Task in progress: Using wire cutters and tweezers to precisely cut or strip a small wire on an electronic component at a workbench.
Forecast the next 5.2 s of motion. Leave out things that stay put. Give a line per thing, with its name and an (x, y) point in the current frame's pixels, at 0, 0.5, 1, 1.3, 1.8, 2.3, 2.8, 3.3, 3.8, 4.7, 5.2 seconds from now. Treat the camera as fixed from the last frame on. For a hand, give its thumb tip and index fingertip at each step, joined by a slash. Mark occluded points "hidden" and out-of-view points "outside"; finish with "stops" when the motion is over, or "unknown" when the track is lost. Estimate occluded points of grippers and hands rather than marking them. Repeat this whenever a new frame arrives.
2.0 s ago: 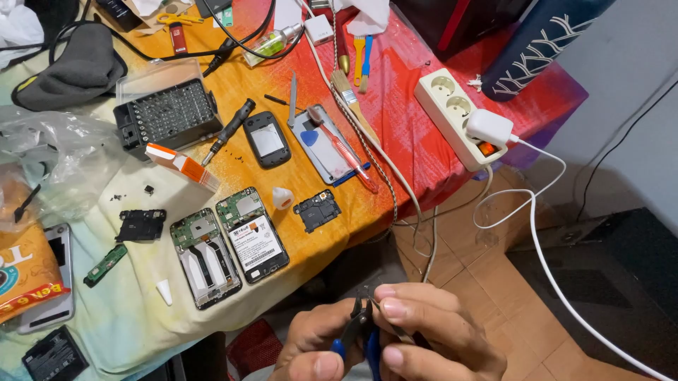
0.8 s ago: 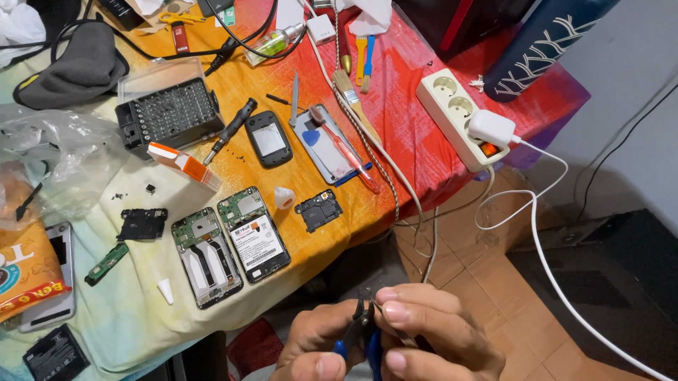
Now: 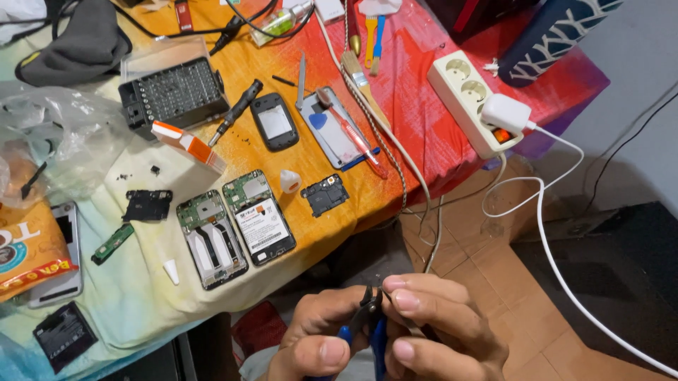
blue-handled wire cutters: (364, 320) (349, 322) (347, 325) (346, 331) stops
metal tweezers: (415, 330) (403, 320) (398, 323) (400, 329) (398, 329) (402, 337) (399, 335) stops
left hand: (340, 348)/(405, 317) (331, 342)/(383, 355) (329, 346)/(382, 348) (326, 349)/(380, 352) (325, 355)/(384, 346) (324, 357)/(386, 348) (323, 359)/(379, 357) (322, 355)/(379, 355) (322, 358)/(373, 361) (324, 357)/(382, 353) (328, 363)/(386, 350)
right hand: (390, 347)/(404, 345) (382, 343)/(392, 333) (371, 363)/(384, 341) (376, 359)/(392, 348) (377, 347)/(384, 348) (376, 342)/(394, 356) (374, 352)/(387, 352) (377, 334)/(381, 350) (373, 344)/(381, 348) (367, 353)/(380, 353) (376, 339)/(384, 349)

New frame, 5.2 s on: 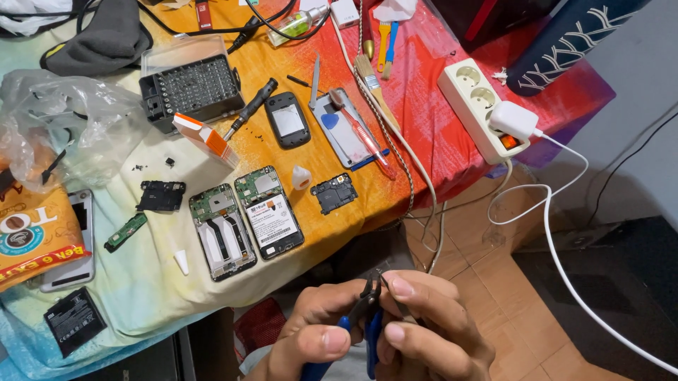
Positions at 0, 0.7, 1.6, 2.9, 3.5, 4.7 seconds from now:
blue-handled wire cutters: (361, 314) (371, 319) (400, 314) (389, 314) (394, 326) (389, 311)
metal tweezers: (408, 317) (416, 320) (441, 323) (435, 330) (438, 341) (436, 331)
left hand: (344, 338)/(398, 331) (355, 348)/(417, 313) (395, 342)/(436, 300) (374, 340)/(431, 314) (380, 349)/(441, 338) (368, 329)/(419, 333)
right hand: (386, 323)/(394, 332) (386, 321)/(408, 336) (422, 310)/(437, 332) (421, 335)/(422, 299) (402, 330)/(437, 348) (400, 337)/(431, 342)

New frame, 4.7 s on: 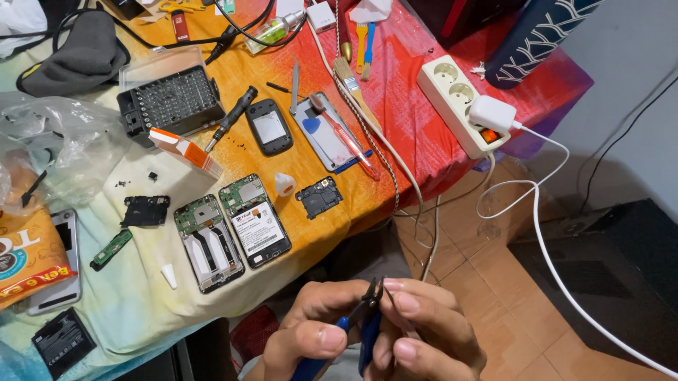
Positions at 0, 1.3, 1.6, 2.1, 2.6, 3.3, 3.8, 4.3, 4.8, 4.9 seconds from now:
blue-handled wire cutters: (360, 315) (355, 306) (357, 310) (347, 321) (353, 332) (361, 314) (363, 303) (359, 300) stops
metal tweezers: (411, 332) (401, 316) (402, 319) (401, 341) (421, 329) (431, 308) (423, 304) (424, 307) (411, 305) (409, 305)
left hand: (337, 336)/(391, 336) (339, 325)/(388, 327) (338, 329)/(381, 334) (323, 332)/(374, 355) (329, 329)/(375, 377) (342, 336)/(411, 289) (359, 323)/(407, 307) (349, 317)/(404, 301) (346, 317)/(390, 331) (343, 319)/(398, 314)
right hand: (376, 341)/(406, 343) (384, 327)/(392, 331) (385, 335)/(396, 337) (390, 368)/(395, 353) (405, 346)/(420, 341) (410, 339)/(423, 327) (416, 322)/(403, 311) (428, 326)/(422, 323) (421, 327)/(409, 320) (421, 327)/(408, 320)

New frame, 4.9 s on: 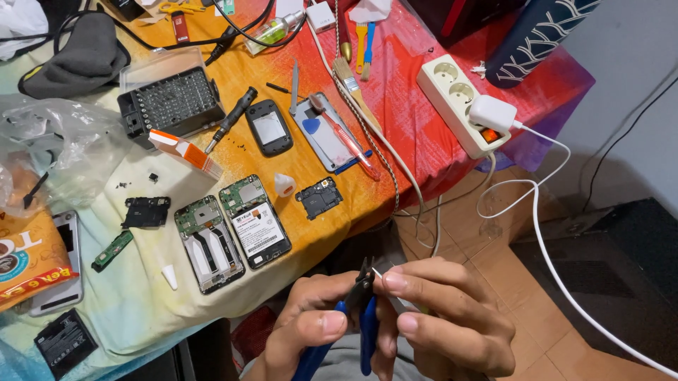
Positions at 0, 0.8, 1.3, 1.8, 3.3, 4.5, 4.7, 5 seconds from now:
blue-handled wire cutters: (356, 303) (349, 308) (349, 314) (349, 319) (357, 321) stops
metal tweezers: (409, 307) (408, 309) (415, 317) (408, 327) (414, 327) (412, 321) (422, 323) (450, 333)
left hand: (342, 320)/(397, 316) (330, 321)/(396, 291) (328, 329)/(401, 303) (327, 334)/(399, 331) (343, 342)/(384, 365) (336, 339)/(390, 353) (335, 341)/(393, 356) (335, 330)/(420, 321)
right hand: (421, 329)/(408, 322) (415, 330)/(408, 325) (415, 336)/(419, 335) (418, 350)/(410, 344) (410, 345)/(415, 345) (414, 336)/(417, 340) (416, 334)/(420, 336) (415, 313)/(425, 326)

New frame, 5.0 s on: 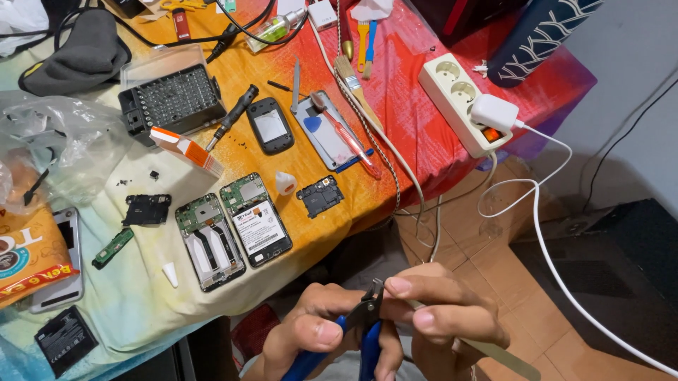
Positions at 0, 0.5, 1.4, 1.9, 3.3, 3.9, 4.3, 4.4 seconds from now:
blue-handled wire cutters: (358, 320) (364, 317) (354, 308) (351, 307) (352, 301) (340, 301) stops
metal tweezers: (453, 333) (466, 322) (419, 314) (398, 315) (402, 314) (395, 312) stops
left hand: (338, 329)/(423, 321) (360, 348)/(400, 291) (369, 303)/(369, 260) (370, 286)/(373, 260) (369, 283)/(368, 254) (357, 280)/(363, 255) (358, 284)/(365, 257) (359, 285)/(366, 258)
right hand: (418, 313)/(429, 326) (453, 327)/(436, 314) (400, 329)/(398, 318) (387, 334)/(390, 324) (379, 318)/(385, 312) (384, 322)/(385, 319) (384, 329)/(382, 320) (385, 329)/(385, 321)

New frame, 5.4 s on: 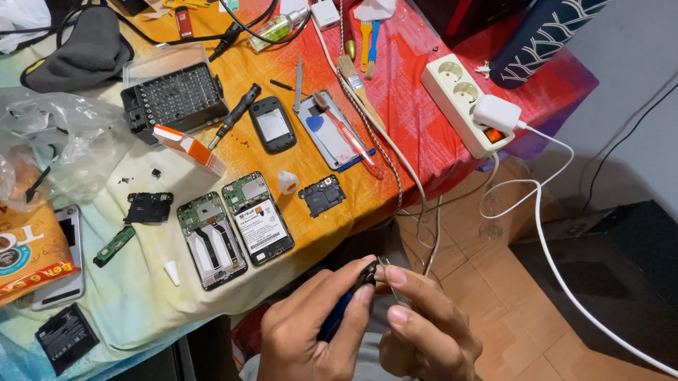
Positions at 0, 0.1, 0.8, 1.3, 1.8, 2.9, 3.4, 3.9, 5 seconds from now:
blue-handled wire cutters: (346, 300) (345, 298) (347, 293) (340, 293) (349, 294) (353, 293) (354, 290) (352, 288) (351, 283)
right hand: (391, 318)/(400, 315) (394, 319)/(394, 321) (396, 316)/(398, 313) (392, 324)/(390, 317) (404, 313)/(404, 311) (405, 308)/(407, 310) (403, 314)/(403, 309) (404, 314)/(405, 310) (403, 305)/(400, 301)

